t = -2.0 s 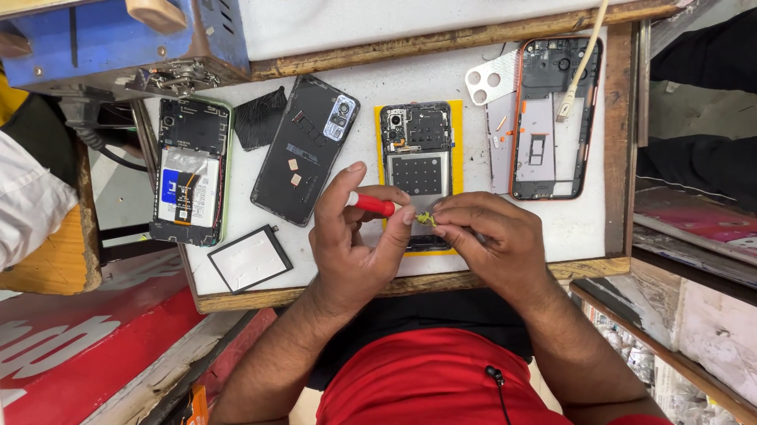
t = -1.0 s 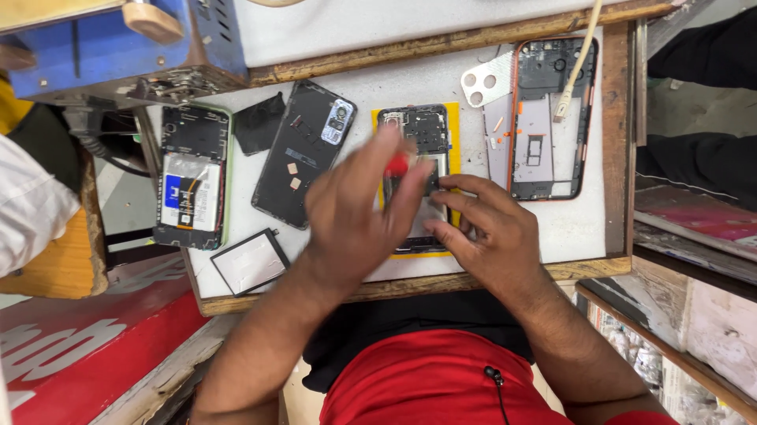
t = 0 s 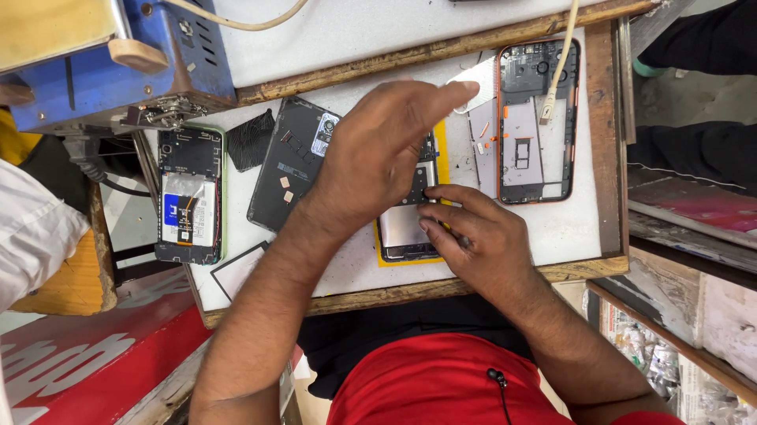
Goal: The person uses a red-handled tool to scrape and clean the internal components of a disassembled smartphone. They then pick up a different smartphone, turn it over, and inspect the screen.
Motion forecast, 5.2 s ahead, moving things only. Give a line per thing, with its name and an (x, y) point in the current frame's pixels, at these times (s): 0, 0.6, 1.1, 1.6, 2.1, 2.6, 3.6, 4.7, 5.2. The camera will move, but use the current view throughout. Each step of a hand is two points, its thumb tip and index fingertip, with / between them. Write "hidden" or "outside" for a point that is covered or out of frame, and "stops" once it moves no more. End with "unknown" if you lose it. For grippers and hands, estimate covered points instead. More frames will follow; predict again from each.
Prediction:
red-handled screwdriver: (418, 103) (434, 92) hidden hidden hidden (223, 230) (234, 233) (358, 244) (371, 245)
left hand: (424, 119)/(461, 86) (450, 94)/(470, 29) (460, 114)/(483, 58) (449, 110)/(490, 64) (436, 111)/(452, 54) (243, 221)/(169, 206) (254, 226)/(188, 212) (381, 251)/(324, 220) (393, 253)/(345, 223)
right hand: (424, 224)/(425, 210) (427, 225)/(424, 209) (428, 226)/(423, 211) (426, 226)/(422, 212) (425, 226)/(421, 209) (430, 223)/(424, 207) (429, 228)/(422, 214) (417, 252)/(415, 224) (422, 247)/(423, 233)

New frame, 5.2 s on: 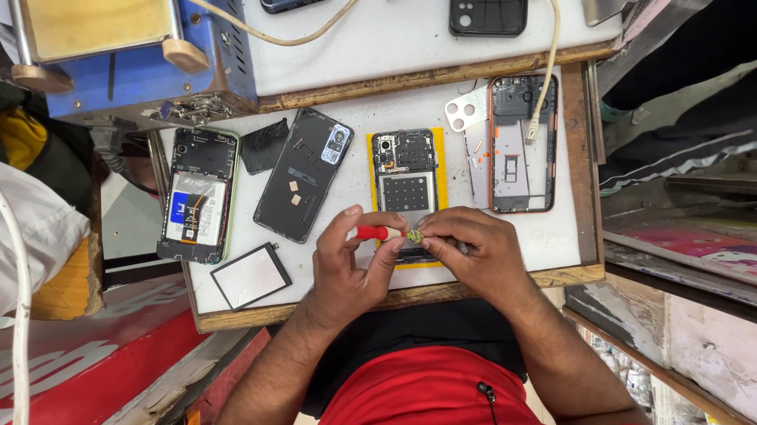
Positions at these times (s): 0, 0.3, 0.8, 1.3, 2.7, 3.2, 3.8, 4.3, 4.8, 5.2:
red-handled screwdriver: (382, 233) (386, 243) (391, 244) (334, 165) (365, 145) (362, 136) (367, 134) (357, 133) (367, 140) (367, 143)
left hand: (400, 243)/(362, 207) (408, 247)/(374, 226) (415, 247)/(380, 231) (365, 167)/(318, 138) (377, 150)/(382, 108) (369, 147)/(378, 108) (378, 144)/(387, 104) (378, 141)/(376, 100) (382, 144)/(386, 107) (367, 155)/(383, 113)
right hand: (423, 245)/(424, 232) (424, 241)/(425, 229) (424, 244)/(425, 231) (415, 243)/(421, 205) (420, 237)/(418, 213) (420, 235)/(417, 212) (422, 235)/(419, 213) (420, 237)/(417, 214) (424, 233)/(421, 210) (428, 223)/(429, 179)

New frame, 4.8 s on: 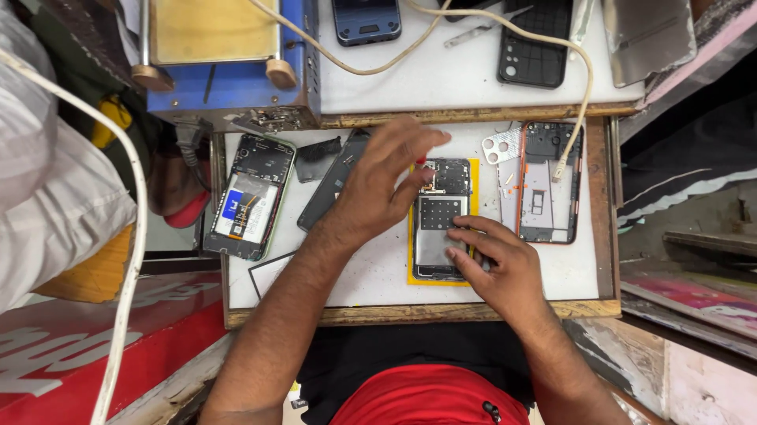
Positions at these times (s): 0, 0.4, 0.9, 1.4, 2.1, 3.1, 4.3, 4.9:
red-handled screwdriver: (420, 161) (418, 164) (417, 159) (419, 167) (420, 167) (308, 202) (362, 223) (419, 232)
left hand: (431, 167)/(443, 134) (413, 175)/(438, 139) (409, 180)/(435, 131) (407, 180)/(435, 131) (414, 176)/(435, 129) (321, 205)/(289, 171) (378, 228)/(343, 184) (433, 238)/(411, 191)
right hand: (453, 252)/(452, 231) (457, 243)/(463, 204) (421, 159)/(427, 123) (411, 168)/(409, 147) (416, 165)/(418, 146) (451, 257)/(447, 243) (449, 264)/(449, 242) (449, 270)/(453, 254)

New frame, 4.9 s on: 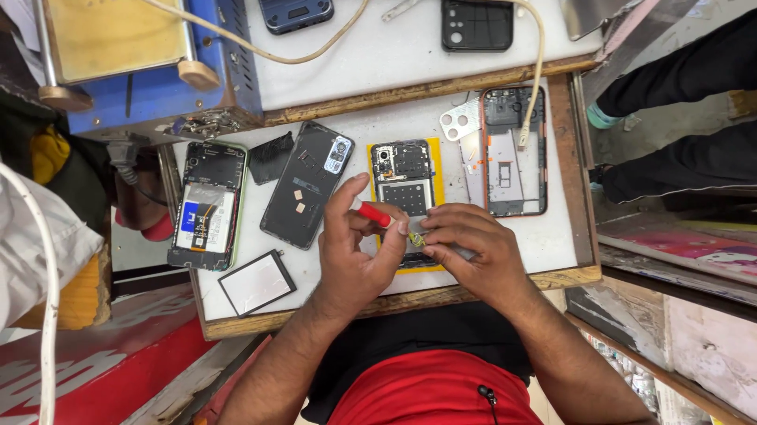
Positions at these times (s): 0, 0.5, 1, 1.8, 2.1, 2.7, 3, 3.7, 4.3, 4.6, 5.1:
red-handled screwdriver: (382, 220) (406, 242) (379, 177) (419, 148) (436, 150) hidden hidden (421, 141) hidden hidden hidden
left hand: (399, 224)/(367, 179) (421, 245)/(399, 222) (403, 183)/(369, 148) (432, 158)/(421, 112) (438, 160)/(445, 119) (439, 150)/(455, 115) (426, 136)/(454, 106) (431, 145)/(439, 106) (434, 171)/(468, 138) (430, 169)/(466, 142) (439, 167)/(464, 127)
right hand: (424, 253)/(426, 237) (425, 251)/(430, 239) (422, 254)/(426, 213) (427, 242)/(424, 221) (434, 247)/(429, 235) (568, 418)/(521, 404) (514, 408)/(489, 396) (399, 279)/(390, 255) stops

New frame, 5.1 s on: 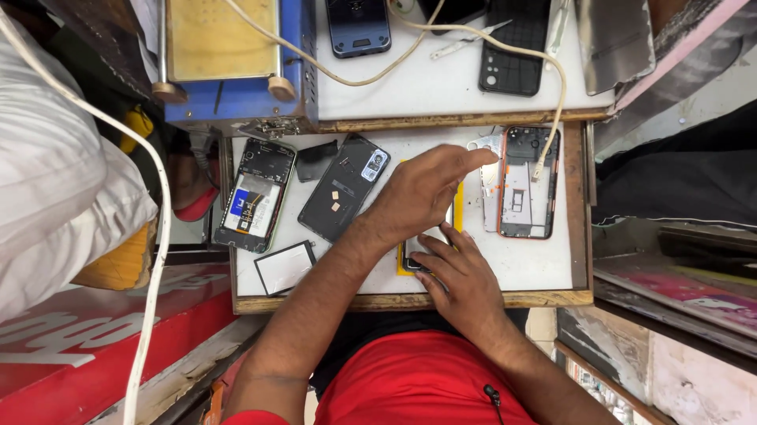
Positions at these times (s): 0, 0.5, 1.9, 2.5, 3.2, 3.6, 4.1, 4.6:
red-handled screwdriver: hidden (416, 174) (367, 246) (365, 243) (366, 242) (378, 256) (408, 278) (407, 266)
left hand: (467, 182)/(495, 150) (427, 181)/(417, 146) (388, 253)/(349, 215) (387, 249)/(347, 214) (387, 246)/(348, 211) (399, 260)/(364, 238) (417, 290)/(432, 287) (413, 285)/(423, 275)
right hand: (419, 275)/(414, 255) (416, 277)/(413, 257) (452, 264)/(435, 251) (438, 271)/(425, 254) (438, 270)/(426, 254) (438, 269)/(427, 253) (436, 269)/(427, 250) (424, 281)/(421, 250)

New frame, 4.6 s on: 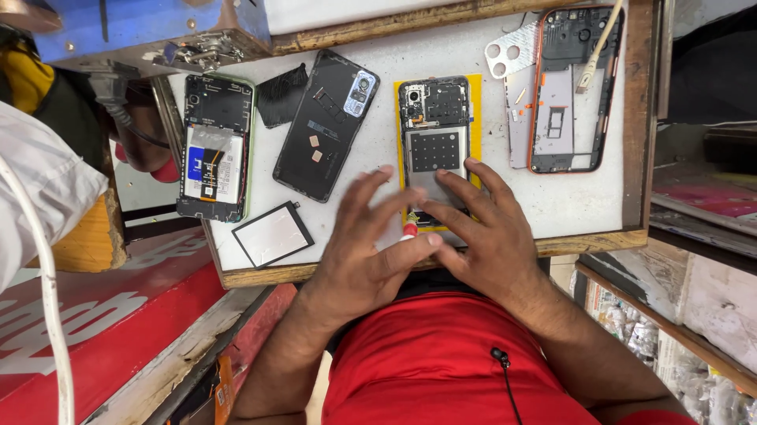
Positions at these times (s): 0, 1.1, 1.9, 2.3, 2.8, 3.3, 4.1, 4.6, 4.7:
red-handled screwdriver: (410, 229) (412, 236) (412, 242) (414, 246) (415, 245) (414, 244) (329, 196) (277, 166) (272, 167)
left hand: (419, 250)/(432, 242) (433, 260)/(439, 247) (432, 253)/(443, 254) (432, 252)/(444, 256) (435, 254)/(440, 254) (435, 253)/(441, 253) (386, 221)/(379, 213) (297, 162)/(240, 142) (296, 166)/(234, 145)
right hand: (432, 237)/(427, 202) (440, 235)/(429, 208) (416, 252)/(403, 240) (402, 253)/(403, 239) (418, 248)/(402, 236) (416, 249)/(402, 237) (424, 236)/(424, 207) (510, 206)/(502, 196) (511, 207)/(503, 197)

